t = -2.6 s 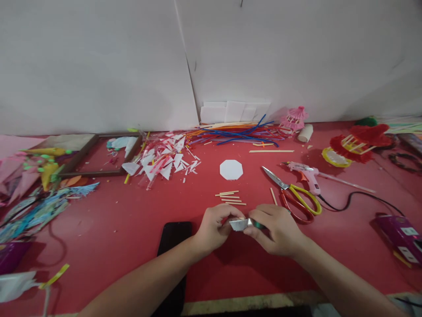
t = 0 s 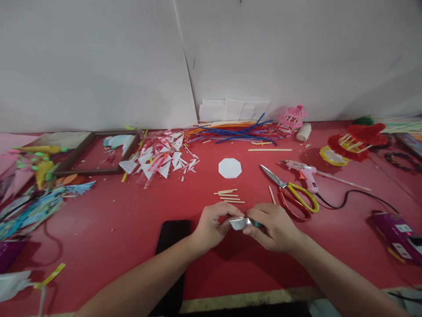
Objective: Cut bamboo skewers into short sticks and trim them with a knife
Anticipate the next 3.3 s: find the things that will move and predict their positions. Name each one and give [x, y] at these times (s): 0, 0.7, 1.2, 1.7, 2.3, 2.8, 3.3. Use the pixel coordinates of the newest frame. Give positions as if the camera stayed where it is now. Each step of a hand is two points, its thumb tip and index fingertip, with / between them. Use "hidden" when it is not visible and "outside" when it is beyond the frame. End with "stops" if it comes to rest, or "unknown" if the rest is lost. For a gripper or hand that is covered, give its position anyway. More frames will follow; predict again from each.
knife with green band: [256, 224] [267, 202] [250, 253] [243, 247] stops
short bamboo stick: hidden [233, 201] [222, 199] [231, 202] [238, 211] [241, 220] [240, 222]
short bamboo stick: hidden [240, 229] [240, 229] [241, 228] [249, 210] [245, 219] [243, 223]
left hand: [239, 218]/[243, 221] [232, 202]/[234, 199] [225, 190]/[221, 186] [231, 193]/[229, 192] [240, 201]/[240, 198] [244, 211]/[240, 197] [245, 214]/[236, 205]
right hand: [245, 228]/[254, 228] [258, 202]/[259, 196] [240, 265]/[241, 247] [245, 227]/[248, 226] [250, 219]/[246, 208] [241, 240]/[245, 234] [243, 246]/[239, 221]

